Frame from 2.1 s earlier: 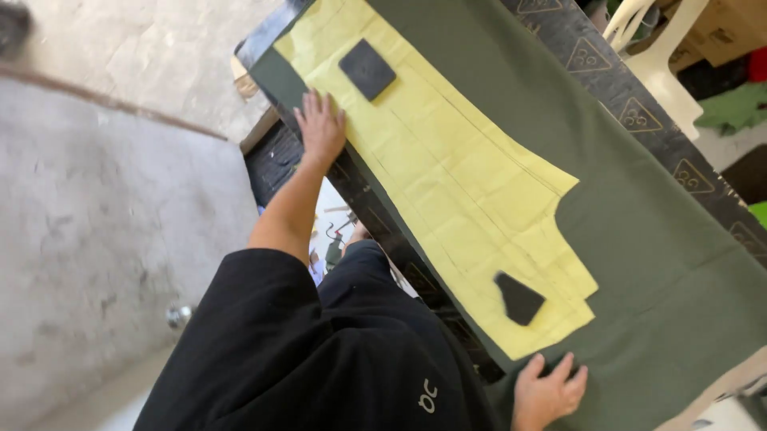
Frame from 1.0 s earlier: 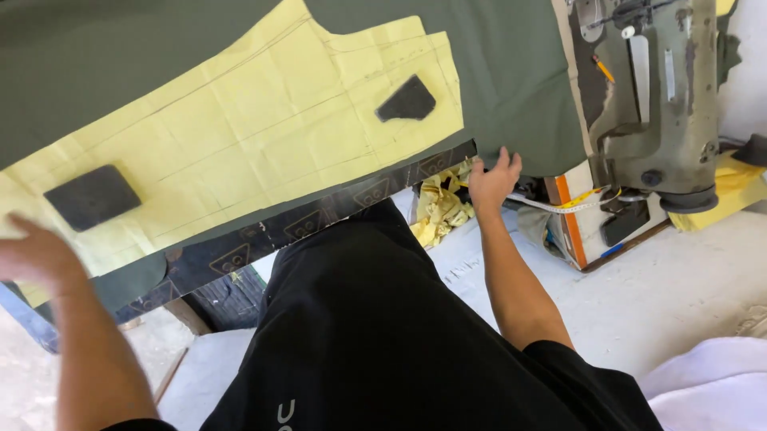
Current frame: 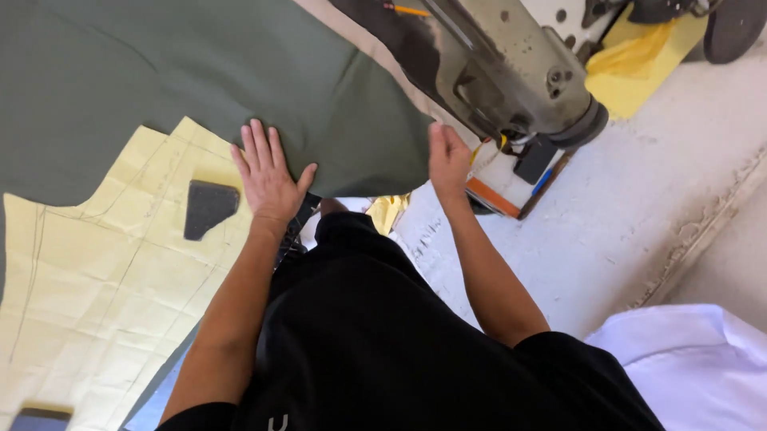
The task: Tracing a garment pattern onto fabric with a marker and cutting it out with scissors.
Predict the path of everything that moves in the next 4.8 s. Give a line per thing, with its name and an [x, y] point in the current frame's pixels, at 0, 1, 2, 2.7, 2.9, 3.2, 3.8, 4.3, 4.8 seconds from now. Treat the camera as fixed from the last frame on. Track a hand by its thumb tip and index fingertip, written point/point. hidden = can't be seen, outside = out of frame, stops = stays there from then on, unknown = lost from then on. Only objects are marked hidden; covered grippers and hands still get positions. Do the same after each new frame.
dark green fabric: [216, 72] [95, 71] [57, 106] [141, 140] [144, 113] stops
long black metal ruler: hidden [326, 28] [323, 27] [390, 86] [410, 104] [313, 170] [192, 210] [202, 197] [206, 188]
irregular metal pattern weight: [210, 207] [210, 207] [210, 207] [210, 207] [210, 207] [198, 211] [202, 208] [153, 238] [149, 230]
left hand: [318, 167]/[272, 129] [298, 149]/[297, 149] [288, 170]/[286, 168] [315, 206]/[309, 181] [244, 215]/[220, 199] [235, 222]/[189, 198] [236, 209]/[194, 195] [190, 225]/[142, 222] [260, 187]/[213, 161]
right hand: [436, 129]/[431, 135] [318, 168]/[326, 168] [365, 73]/[375, 63] [440, 145]/[450, 143] [462, 192]/[473, 193] [380, 241]/[389, 238] [240, 220]/[224, 188] [246, 204]/[233, 171] [277, 170]/[257, 153]

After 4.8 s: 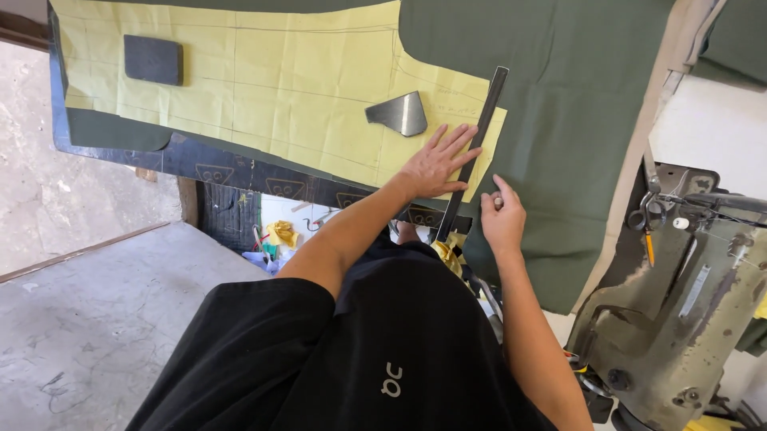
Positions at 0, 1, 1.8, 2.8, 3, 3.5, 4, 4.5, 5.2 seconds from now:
long black metal ruler: [472, 153] [480, 151] [500, 129] [498, 138] [497, 136] [490, 153] [489, 155] [467, 146] [428, 67]
small white tailor's chalk: [497, 202] [500, 196] [496, 155] [502, 132] [487, 197] [492, 162] [476, 196] [461, 229] [464, 116]
left hand: [470, 189]/[485, 148] [478, 180]/[492, 137] [491, 165]/[502, 115] [489, 170]/[502, 118] [486, 170]/[502, 120] [473, 189]/[494, 144] [475, 189]/[495, 144] [469, 186]/[477, 151] [431, 129]/[410, 87]
right hand: [485, 196]/[495, 176] [501, 195]/[498, 193] [497, 157]/[498, 164] [504, 140]/[503, 145] [491, 194]/[489, 200] [494, 162]/[492, 169] [455, 237]/[455, 246] [466, 233]/[463, 231] [463, 115]/[471, 118]

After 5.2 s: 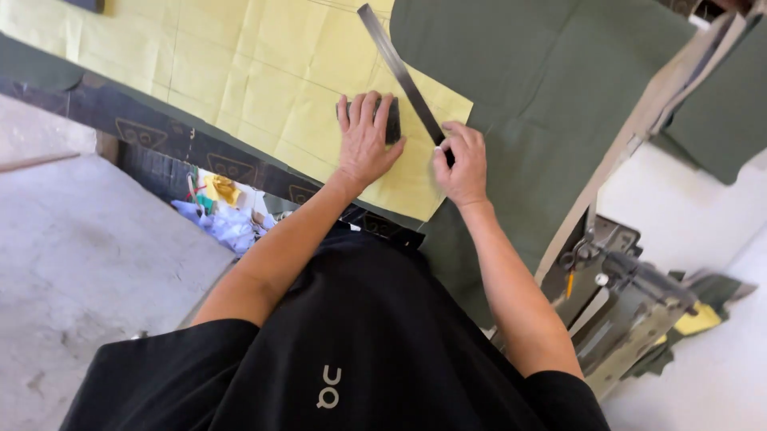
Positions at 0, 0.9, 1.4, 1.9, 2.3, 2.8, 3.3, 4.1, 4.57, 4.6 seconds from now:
long black metal ruler: [413, 93] [416, 111] [419, 105] [432, 113] [432, 114] [399, 96] [388, 85] [370, 55] [370, 32] [370, 30]
irregular metal pattern weight: [375, 119] [363, 139] stops
small white tailor's chalk: [439, 148] [422, 98] [419, 87] [415, 87] [421, 84] [430, 80] [417, 92] [391, 66] [388, 48] [388, 48]
left hand: [403, 146]/[390, 98] [442, 128]/[396, 88] [449, 124]/[397, 87] [452, 125]/[398, 88] [453, 123]/[399, 86] [414, 96]/[372, 73] [413, 96]/[362, 62] [386, 70]/[351, 12] [381, 57]/outside [381, 56]/outside
right hand: [438, 147]/[445, 152] [425, 97]/[429, 99] [425, 85]/[424, 93] [425, 86]/[427, 94] [514, 146]/[515, 154] [432, 81]/[434, 86] [421, 91]/[425, 99] [399, 67]/[397, 73] [392, 51]/[389, 56] [392, 50]/[388, 55]

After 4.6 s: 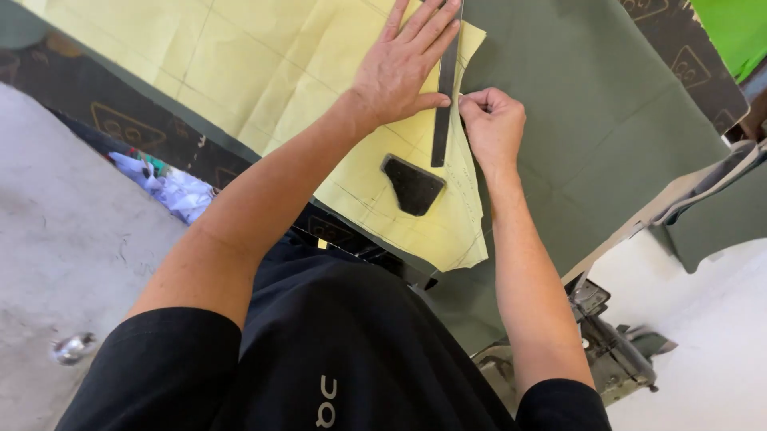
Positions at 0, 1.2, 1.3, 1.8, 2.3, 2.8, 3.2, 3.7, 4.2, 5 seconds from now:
long black metal ruler: [447, 72] [459, 57] [457, 59] [460, 62] [460, 58] [460, 50] [458, 34] [493, 220] [561, 298] [555, 300]
small white tailor's chalk: [461, 97] [464, 91] [463, 89] [470, 74] [489, 40] [540, 99] [395, 284] [446, 309] [528, 320] [503, 255]
left hand: [450, 104]/[460, 20] [456, 84]/[480, 0] [456, 85]/[483, 1] [455, 85]/[493, 7] [451, 81]/[494, 9] [453, 38]/[495, 34] outside/[464, 7] [498, 264]/[494, 261] [475, 246]/[478, 215] [476, 241]/[474, 240]
right hand: [465, 101]/[460, 106] [464, 94]/[463, 103] [466, 90]/[464, 100] [473, 75]/[469, 87] [491, 45]/[484, 56] [537, 111]/[534, 122] [398, 283]/[391, 288] [449, 308]/[452, 307] [526, 318]/[526, 324] [505, 256]/[504, 255]

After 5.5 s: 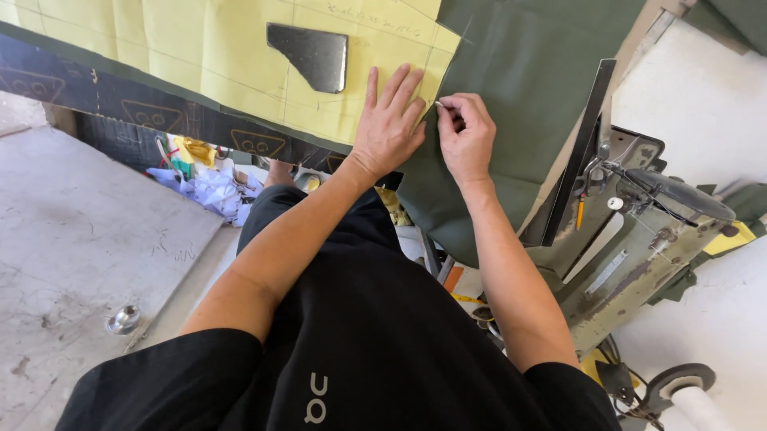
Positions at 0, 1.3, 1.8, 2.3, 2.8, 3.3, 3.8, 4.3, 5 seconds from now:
small white tailor's chalk: [439, 104] [377, 231] [389, 181] [402, 175] [416, 169] hidden hidden hidden hidden
left hand: [419, 117]/[417, 109] [376, 171]/[404, 136] [333, 61]/[341, 46] outside [424, 106]/[440, 58] [437, 118]/[458, 86] [179, 26]/outside outside unknown
right hand: [442, 104]/[440, 106] [381, 232]/[384, 226] [381, 172]/[390, 170] [395, 178]/[413, 169] [408, 153]/[410, 154] [405, 152]/[413, 148] [386, 92]/[404, 65] [364, 69]/[395, 48] [372, 70]/[400, 48]

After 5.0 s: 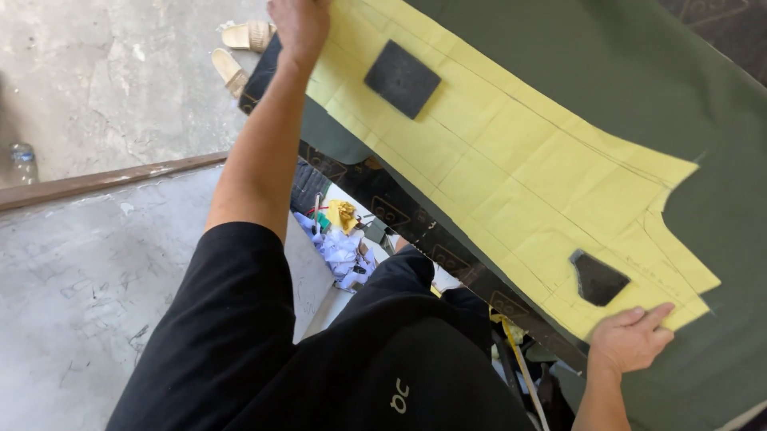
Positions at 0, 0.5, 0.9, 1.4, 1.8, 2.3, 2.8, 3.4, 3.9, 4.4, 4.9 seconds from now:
tailor's scissors: outside outside outside outside outside outside outside [602, 408] [614, 395] [612, 391] [623, 397]
right hand: [644, 311]/[673, 306] [600, 318]/[606, 304] [624, 423]/[630, 418] outside [746, 426]/[762, 421] [754, 422]/outside outside [551, 404]/[546, 397] [564, 388]/[566, 371] [561, 383]/[564, 368] [565, 383]/[566, 393]

